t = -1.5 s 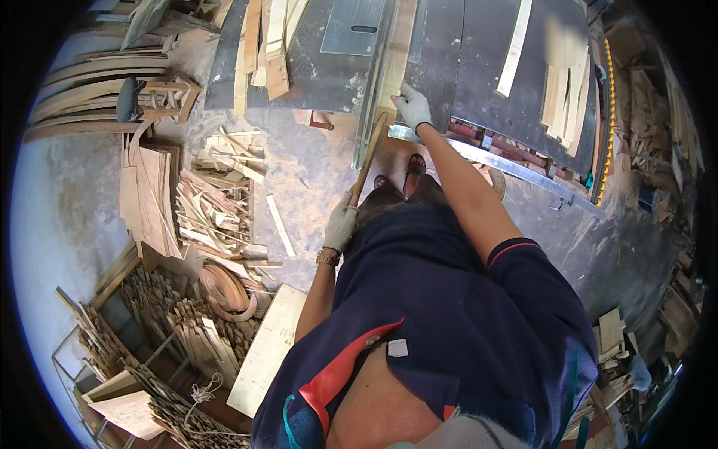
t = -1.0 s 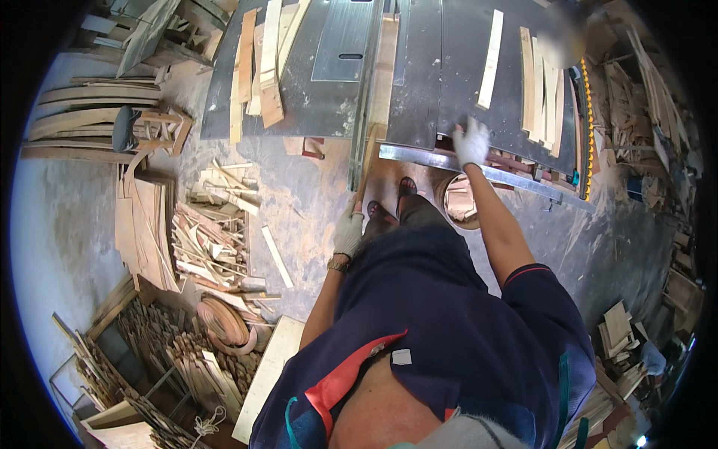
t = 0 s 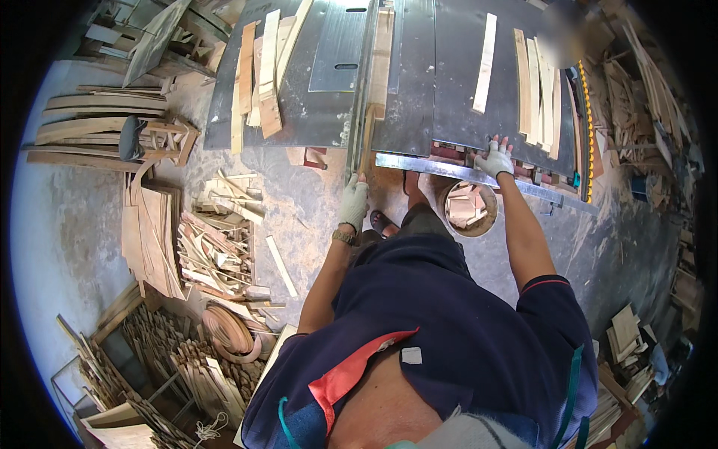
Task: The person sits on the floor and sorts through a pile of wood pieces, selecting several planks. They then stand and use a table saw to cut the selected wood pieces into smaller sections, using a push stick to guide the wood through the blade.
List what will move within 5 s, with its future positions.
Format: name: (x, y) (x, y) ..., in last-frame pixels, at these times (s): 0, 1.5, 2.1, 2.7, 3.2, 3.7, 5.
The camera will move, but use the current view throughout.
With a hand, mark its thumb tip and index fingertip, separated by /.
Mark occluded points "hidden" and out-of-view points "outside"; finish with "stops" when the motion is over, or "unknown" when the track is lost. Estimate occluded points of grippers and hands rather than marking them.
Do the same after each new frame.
wooden push stick: (365, 148) (374, 73) (380, 58) (377, 31) (372, 4) (303, 82) (261, 283)
tan wooden plank: (380, 65) (383, 10) (388, 1) outside outside (428, 2) (461, 47)
thin pale offcut strip: hidden hidden hidden (392, 5) (391, 23) (449, 60) (214, 196)
left hand: (362, 178)/(365, 177) (373, 92)/(368, 95) (374, 74)/(371, 77) (372, 46)/(370, 54) (365, 18)/(367, 27) (302, 98)/(306, 103) (265, 289)/(278, 286)

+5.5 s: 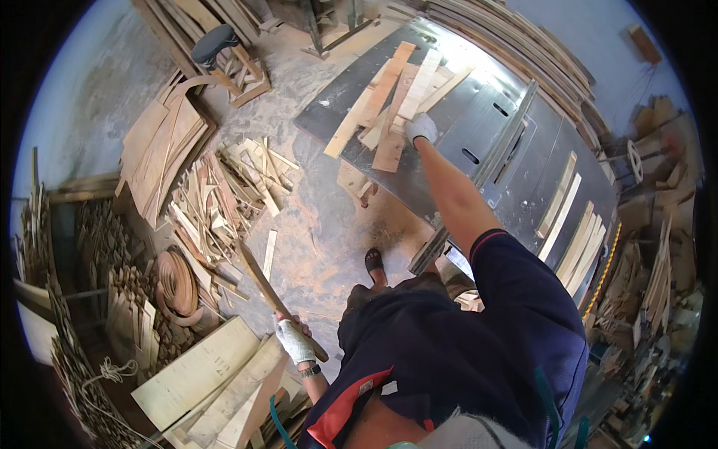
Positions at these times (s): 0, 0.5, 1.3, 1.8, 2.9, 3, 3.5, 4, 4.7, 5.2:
wooden push stick: (275, 299) (277, 268) (325, 214) (387, 209) (387, 213) (389, 211) (391, 213) (400, 217) (429, 248) (417, 260)
pale cream plank: (420, 84) (417, 89) (471, 196) (472, 262) (481, 270) (480, 265) (453, 231) (466, 215) (478, 194) (479, 188)
left hand: (275, 313)/(288, 316) (278, 292)/(289, 298) (318, 237)/(325, 250) (373, 225)/(374, 232) (373, 227)/(371, 238) (374, 227)/(373, 238) (373, 234)/(372, 244) (382, 236)/(382, 244) (401, 265)/(399, 267) (393, 279)/(393, 278)
right hand: (404, 121)/(418, 119) (400, 115)/(405, 120) (455, 247)/(454, 244) (445, 300)/(446, 293) (463, 298)/(454, 286) (460, 293)/(456, 282) (428, 269)/(434, 258) (441, 249)/(450, 240) (456, 224)/(461, 217) (462, 214)/(470, 207)

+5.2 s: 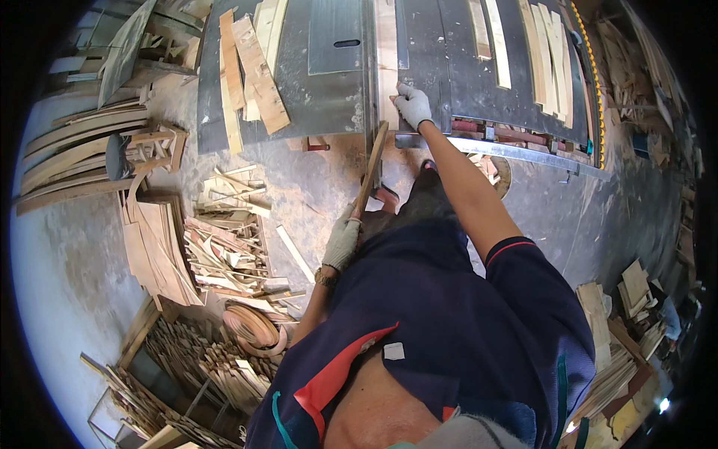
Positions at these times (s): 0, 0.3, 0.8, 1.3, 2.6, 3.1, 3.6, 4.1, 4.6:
wooden push stick: (369, 175) (375, 174) (379, 151) (379, 115) (378, 38) (381, 18) outside (345, 12) (330, 86)
pale cream plank: (387, 62) (385, 62) (391, 46) (392, 21) outside outside outside outside outside
left hand: (357, 210)/(362, 206) (373, 210)/(370, 200) (381, 190)/(383, 187) (380, 149)/(381, 146) (382, 58)/(375, 58) (382, 39)/(375, 43) (374, 7)/(369, 13) (346, 25)/(348, 35) (331, 102)/(335, 102)
right hand: (393, 97)/(398, 84) (388, 97)/(393, 85) (421, 101)/(417, 94) (441, 91)/(439, 96) (450, 95)/(447, 104) outside outside outside (483, 23)/(503, 19)

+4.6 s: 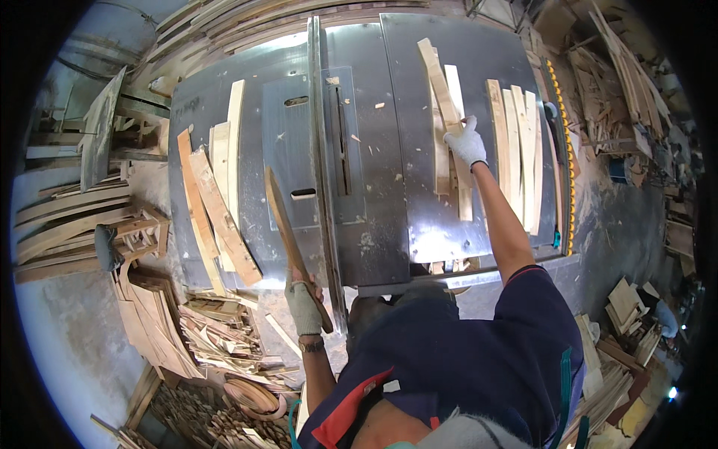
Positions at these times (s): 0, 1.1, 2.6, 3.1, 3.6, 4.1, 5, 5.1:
wooden push stick: (293, 248) (313, 388) (279, 321) (287, 316) (287, 310) (295, 304) (305, 303) (310, 302)
pale cream plank: (442, 90) (453, 117) stops
wide reddish-brown plank: (222, 219) (227, 218) (522, 165) (512, 157) (506, 166) (371, 269) (351, 216) (351, 215)
left hand: (296, 271)/(299, 262) (320, 394)/(324, 389) (280, 339)/(286, 336) (289, 340)/(290, 331) (292, 336)/(291, 326) (299, 337)/(298, 324) (309, 341)/(307, 325) (312, 341)/(310, 324)
right hand: (448, 130)/(471, 117) (252, 253)/(258, 231) (528, 202)/(533, 197) (519, 188)/(525, 185) (504, 205)/(509, 201) (391, 309)/(397, 291) (363, 260)/(369, 243) (362, 257)/(367, 242)

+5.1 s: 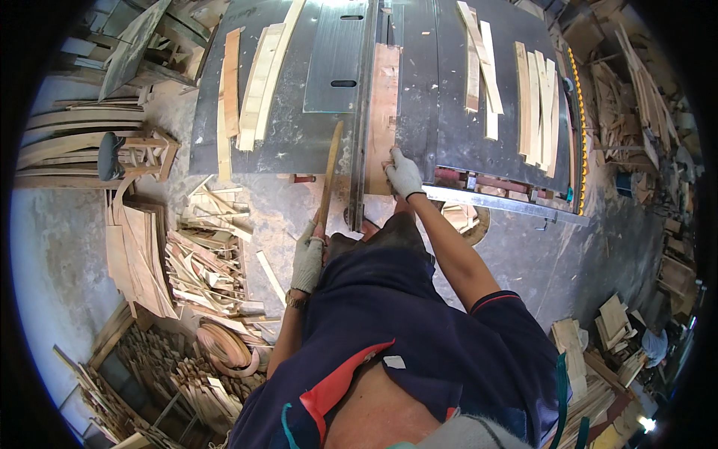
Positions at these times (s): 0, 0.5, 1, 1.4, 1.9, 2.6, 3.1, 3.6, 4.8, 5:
wooden push stick: (329, 183) (348, 189) (342, 196) (360, 190) (365, 173) (374, 117) (373, 88) (372, 59) (301, 135) (299, 135)
wide reddish-brown plank: (384, 117) (383, 103) (384, 99) (384, 83) (387, 75) (390, 39) (387, 19) (382, 11) (431, 14) (433, 20)
thin reddish offcut strip: hidden hidden hidden hidden hidden hidden hidden (388, 24) (439, 63) (434, 76)
left hand: (321, 228)/(320, 215) (333, 230)/(333, 217) (329, 235)/(333, 227) (349, 228)/(354, 223) (360, 210)/(361, 202) (371, 143)/(372, 142) (372, 113)/(369, 108) (369, 81)/(365, 81) (300, 153)/(309, 161) (294, 152)/(307, 162)
right hand: (386, 164)/(392, 152) (384, 150)/(392, 138) (389, 165)/(392, 153) (386, 146)/(391, 135) (406, 142)/(407, 125) (433, 138)/(431, 143) (434, 141)/(432, 149) (451, 71)/(449, 85) (423, 16)/(439, 9) (430, 24)/(441, 27)

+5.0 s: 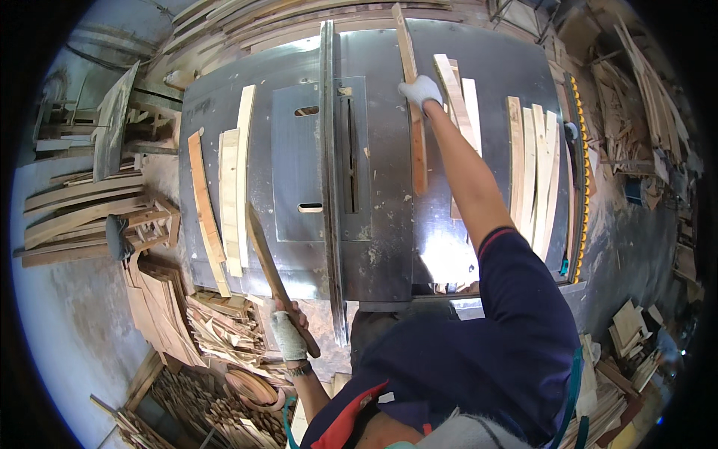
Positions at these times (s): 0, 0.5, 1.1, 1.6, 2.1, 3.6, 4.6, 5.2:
wooden push stick: (276, 278) (271, 295) (282, 365) (308, 396) (274, 354) (289, 335) (283, 338) (280, 334)
wide reddish-brown plank: (409, 73) (462, 117) (434, 163) stops
thin reddish offcut strip: (418, 140) (494, 154) (172, 199) (215, 273) stops
pale yellowish plank: (230, 202) (230, 202) (230, 202) (235, 202) (307, 221) (394, 308) (392, 321) (393, 317)
left hand: (274, 301)/(289, 303) (273, 320)/(284, 318) (285, 375)/(293, 369) (311, 404)/(319, 398) (276, 367)/(286, 365) (286, 347)/(294, 342) (278, 349)/(287, 347) (277, 346)/(284, 345)
right hand: (403, 89)/(418, 85) (479, 147)/(501, 138) (180, 288)/(182, 276) (237, 244)/(250, 211) (333, 260)/(321, 272) (406, 337)/(397, 329) (415, 347)/(404, 339) (415, 343)/(404, 337)

